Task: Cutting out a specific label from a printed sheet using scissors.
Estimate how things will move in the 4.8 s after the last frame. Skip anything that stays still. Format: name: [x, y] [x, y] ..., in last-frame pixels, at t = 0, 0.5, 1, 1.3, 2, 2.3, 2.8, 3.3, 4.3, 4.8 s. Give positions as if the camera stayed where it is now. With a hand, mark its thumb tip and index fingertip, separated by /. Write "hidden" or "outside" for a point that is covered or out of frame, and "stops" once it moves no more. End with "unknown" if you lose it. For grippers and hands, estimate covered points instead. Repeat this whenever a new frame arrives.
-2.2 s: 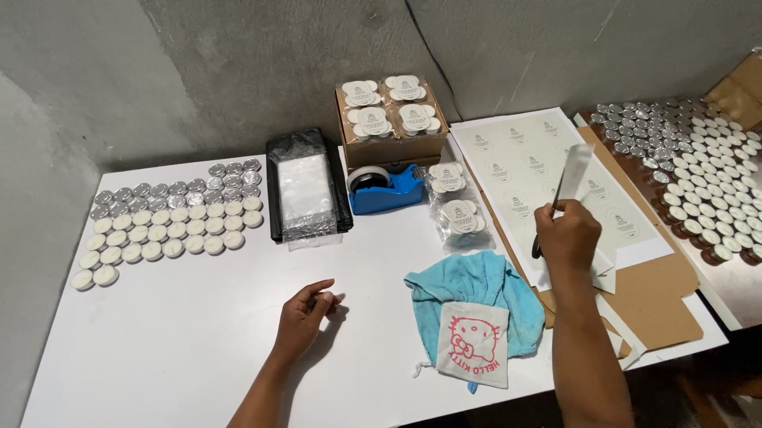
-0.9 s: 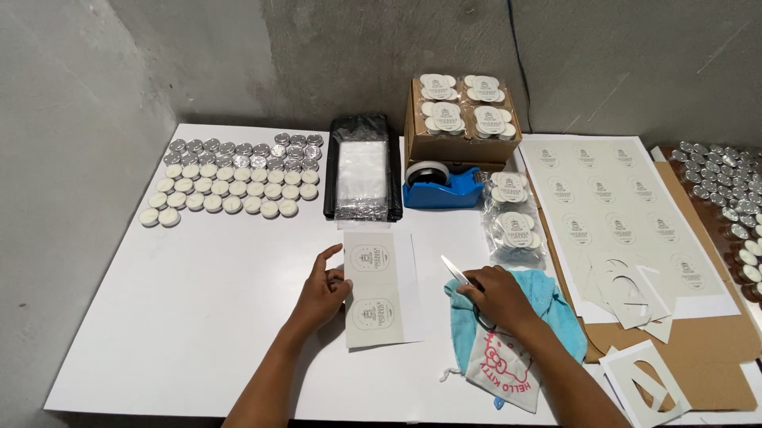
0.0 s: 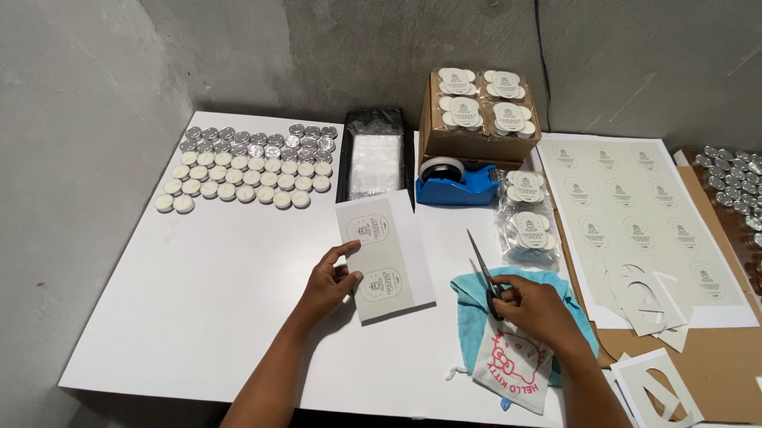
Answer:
black-handled scissors: [487, 278] [464, 246] [452, 245] [474, 246] [441, 298] [435, 293] stops
printed label sheet piece: [385, 257] [391, 265] [395, 273] [413, 236] [391, 230] [398, 236] stops
left hand: [353, 281]/[355, 252] [359, 279]/[361, 248] [364, 273]/[356, 242] [380, 275]/[378, 268] [352, 260]/[346, 243] [361, 265]/[354, 246] stops
right hand: [497, 304]/[495, 281] [459, 268]/[461, 248] [434, 261]/[446, 248] [453, 249]/[468, 245] [442, 315]/[438, 300] [434, 310]/[429, 295] stops

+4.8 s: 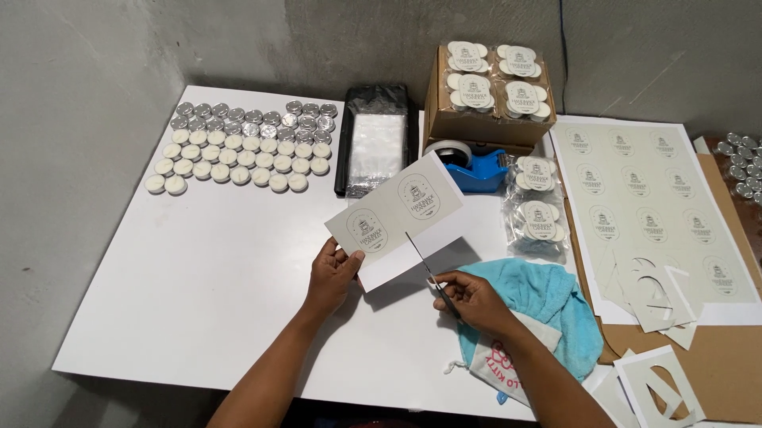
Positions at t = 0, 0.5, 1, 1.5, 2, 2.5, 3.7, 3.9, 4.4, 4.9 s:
printed label sheet piece: [398, 221] [420, 238] [418, 237] [419, 236] [413, 240] [423, 250] [403, 265] [405, 268] stops
left hand: [360, 252]/[355, 232] [378, 266]/[373, 244] [376, 264]/[373, 243] [376, 266]/[371, 243] [374, 265]/[366, 239] [386, 271]/[380, 241] [387, 279]/[388, 263] [390, 280]/[391, 264] stops
right hand: [435, 304]/[435, 281] [437, 299]/[438, 285] [434, 299]/[437, 282] [436, 296]/[440, 279] [433, 302]/[436, 271] [438, 303]/[434, 275] [436, 294]/[434, 273] [435, 288]/[434, 267] stops

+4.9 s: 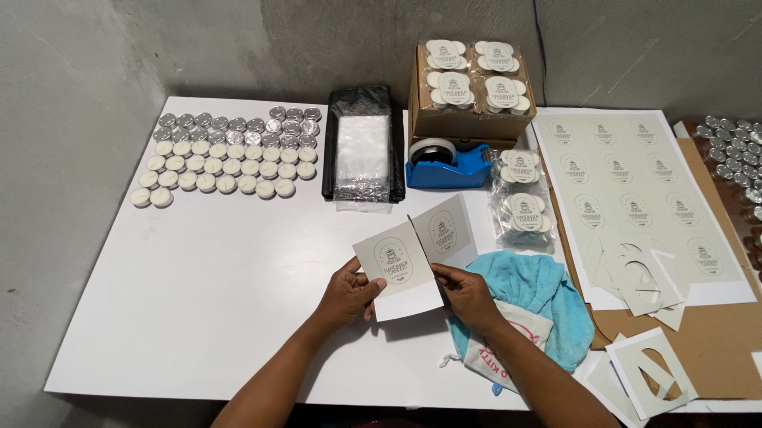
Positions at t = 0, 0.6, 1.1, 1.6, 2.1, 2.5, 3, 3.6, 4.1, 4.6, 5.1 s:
black-handled scissors: [431, 266] [456, 240] [457, 243] [657, 232] [735, 267] [620, 230] [443, 247] [425, 267] [429, 264] [429, 262] [422, 262]
printed label sheet piece: [398, 269] [359, 244] [331, 231] [330, 231] [341, 230] [352, 231] [380, 200] [362, 198] [393, 212] [378, 205] [398, 211]
single printed label card: hidden [425, 240] [421, 237] [556, 207] [632, 249] stops
left hand: [384, 282]/[384, 265] [350, 256]/[346, 244] [325, 244]/[316, 235] [324, 245]/[316, 228] [329, 247]/[289, 213] [347, 252]/[317, 211] [363, 202]/[349, 194] [354, 215]/[339, 201] [382, 233]/[343, 201] [359, 224]/[322, 199] [384, 234]/[366, 210]
right hand: [430, 284]/[428, 265] [448, 264]/[466, 235] [453, 258]/[462, 237] [611, 232]/[642, 227] [690, 270]/[724, 269] [599, 255]/[611, 214] [447, 274]/[444, 239] [430, 285]/[419, 263] [430, 280]/[420, 257] [435, 279]/[423, 258] [425, 280]/[416, 257]

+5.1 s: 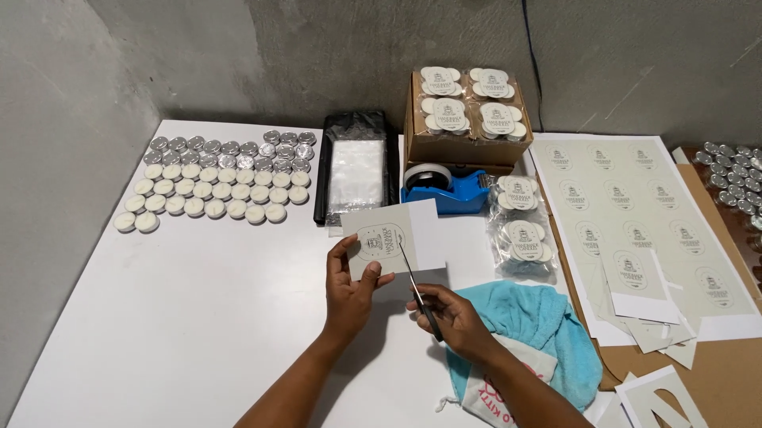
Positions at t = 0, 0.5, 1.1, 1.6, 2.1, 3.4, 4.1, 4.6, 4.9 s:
black-handled scissors: [418, 295] [423, 294] [423, 293] [425, 295] [430, 290] [434, 289] [435, 291] [434, 285] [432, 285]
printed label sheet piece: [392, 240] [381, 235] [385, 237] [388, 240] [401, 249] [407, 253] stops
left hand: [376, 265]/[358, 239] [373, 263]/[347, 235] [376, 264]/[354, 235] [374, 265]/[352, 236] [386, 272]/[369, 238] [394, 277]/[377, 238] stops
right hand: [421, 315]/[412, 289] [423, 312]/[416, 284] [425, 309]/[414, 285] [428, 314]/[430, 271] [432, 310]/[424, 276] [435, 310]/[425, 285] [433, 305]/[428, 279] [426, 304]/[421, 280] [427, 304]/[421, 281]

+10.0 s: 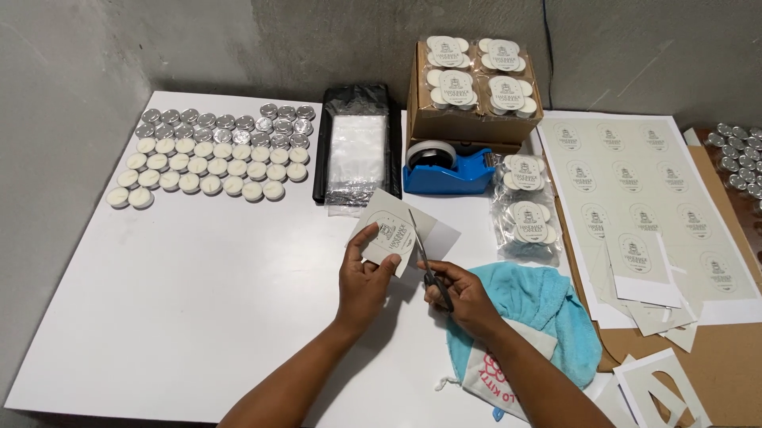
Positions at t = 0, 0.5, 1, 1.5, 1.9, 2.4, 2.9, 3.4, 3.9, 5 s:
left hand: [394, 261]/[373, 233] [398, 260]/[379, 227] [396, 260]/[380, 225] [392, 260]/[381, 227] [392, 262]/[385, 225] stops

